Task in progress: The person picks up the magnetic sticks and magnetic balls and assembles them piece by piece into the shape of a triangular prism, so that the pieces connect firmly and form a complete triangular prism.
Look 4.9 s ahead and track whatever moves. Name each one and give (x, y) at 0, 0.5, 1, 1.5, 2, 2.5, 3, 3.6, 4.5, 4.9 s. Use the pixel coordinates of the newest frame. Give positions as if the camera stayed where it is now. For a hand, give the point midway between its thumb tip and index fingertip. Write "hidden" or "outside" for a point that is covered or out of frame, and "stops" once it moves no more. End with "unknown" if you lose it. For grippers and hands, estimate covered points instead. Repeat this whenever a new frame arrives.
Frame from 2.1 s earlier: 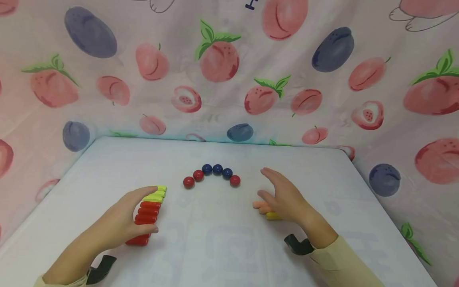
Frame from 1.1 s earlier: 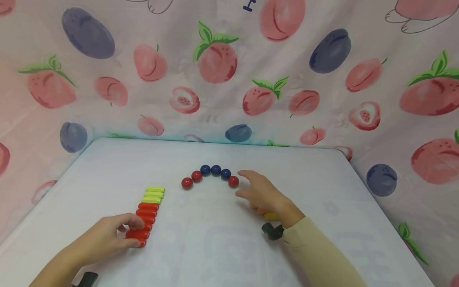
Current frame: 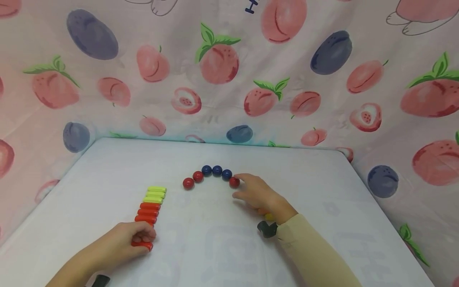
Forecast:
red magnetic ball: (235, 183) (234, 184) (235, 187) (234, 192) (233, 195) (224, 202) (218, 206) (214, 208) (215, 208) (219, 208)
red magnetic stick: (142, 246) (144, 247) (144, 249) (145, 249) (162, 232) (179, 218) (187, 213) (194, 212) (200, 210) (203, 210)
left hand: (155, 246) (157, 246) (153, 247) (154, 250) (171, 233) (186, 218) (194, 213) (200, 212) stops
right hand: (235, 185) (235, 185) (234, 186) (234, 192) (233, 194) (224, 201) (217, 206) (213, 208) (213, 208) (217, 208)

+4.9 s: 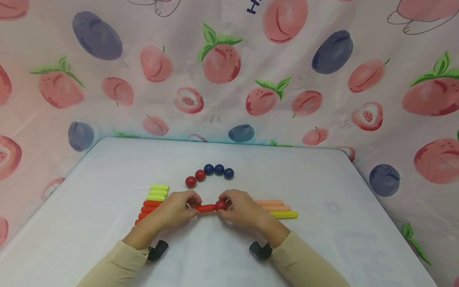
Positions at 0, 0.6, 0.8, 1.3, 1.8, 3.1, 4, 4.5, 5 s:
red magnetic ball: (191, 182) (191, 182) (191, 182) (191, 181) (192, 186) (199, 201) (202, 204) (205, 206) (209, 202)
red magnetic stick: (206, 208) (210, 209) (213, 209) (213, 208) (214, 207) (215, 206) (217, 207) (218, 207) (221, 207)
left hand: (202, 208) (205, 206) (200, 198) (193, 179) (193, 183) (201, 201) (205, 205) (198, 202) (175, 208)

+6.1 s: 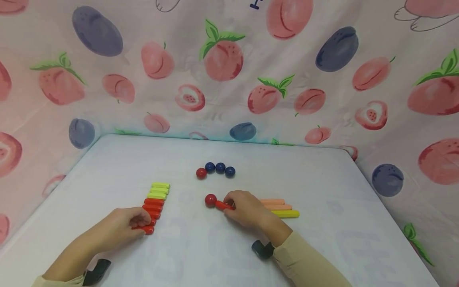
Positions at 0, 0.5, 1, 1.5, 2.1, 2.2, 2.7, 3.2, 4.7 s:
red magnetic stick: (144, 230) (154, 232) (155, 231) (168, 227) (175, 222) (179, 219) (192, 205) (198, 202) (206, 197)
left hand: (151, 229) (161, 231) (165, 233) (178, 225) (182, 224) (185, 221) (199, 207) (203, 204) (209, 197)
right hand: (225, 208) (225, 208) (225, 208) (225, 208) (225, 208) (225, 209) (225, 209) (225, 208) (219, 200)

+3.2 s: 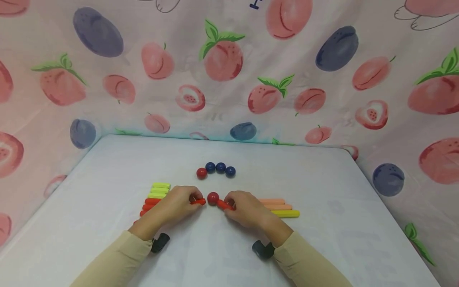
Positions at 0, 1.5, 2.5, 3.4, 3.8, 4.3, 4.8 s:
red magnetic ball: (213, 199) (218, 199) (225, 198) (229, 199) stops
red magnetic stick: (224, 205) (226, 214) (232, 215) stops
red magnetic stick: (198, 202) (206, 197) (212, 200) stops
left hand: (204, 204) (209, 197) (213, 200) (205, 172) (205, 171) (205, 172) (203, 178)
right hand: (225, 208) (219, 200) (223, 197) (227, 197) stops

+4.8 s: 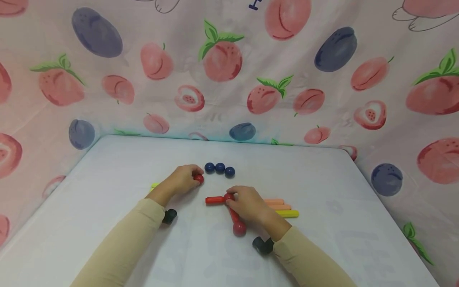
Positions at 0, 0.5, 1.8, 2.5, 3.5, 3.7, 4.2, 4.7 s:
red magnetic ball: (240, 229) (239, 229) (239, 229) (241, 213) (234, 210) (233, 209) stops
red magnetic ball: (229, 199) (229, 199) (229, 198) (224, 189) (219, 187) (211, 191) (207, 193) (206, 196)
red magnetic ball: (199, 179) (198, 188) (200, 200) (197, 197) (208, 211) (213, 220) (214, 222) (216, 223)
red magnetic stick: (234, 214) (234, 215) (234, 215) (232, 202) (226, 198) (222, 200) stops
red magnetic stick: (214, 200) (215, 200) (214, 200) (211, 194) (214, 199) (212, 205) (211, 206) (210, 209)
left hand: (203, 178) (202, 187) (202, 201) (202, 197) (210, 212) (212, 219) (209, 193) (209, 197)
right hand: (227, 197) (227, 197) (228, 198) (235, 210) (234, 209) (233, 208) stops

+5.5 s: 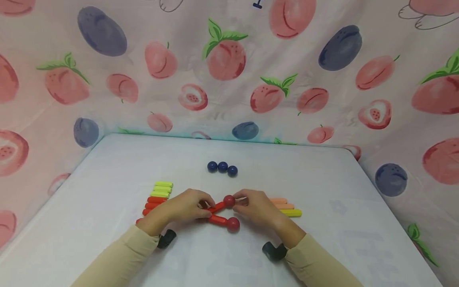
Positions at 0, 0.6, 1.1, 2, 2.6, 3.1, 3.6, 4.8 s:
red magnetic ball: (205, 208) (201, 219) (201, 218) (199, 215) (199, 215) (199, 215) (199, 212) (209, 187)
red magnetic ball: (233, 225) (233, 226) (229, 228) (228, 228) (228, 228) (228, 228) (226, 231) (200, 215)
red magnetic stick: (217, 208) (215, 207) (215, 206) (214, 207) (214, 207) (214, 207) (214, 206) (218, 198)
red magnetic stick: (218, 220) (217, 222) (214, 222) (214, 221) (214, 221) (214, 221) (212, 221) (205, 200)
red magnetic stick: (145, 222) (145, 222) (145, 222) hidden hidden (147, 220) (148, 221) (158, 227)
left hand: (215, 212) (217, 208) (217, 208) (194, 209) (164, 218) (155, 223) (154, 223) (165, 229)
right hand: (233, 203) (231, 207) (252, 195) (244, 199) (229, 198) (227, 199) (228, 200) (225, 205)

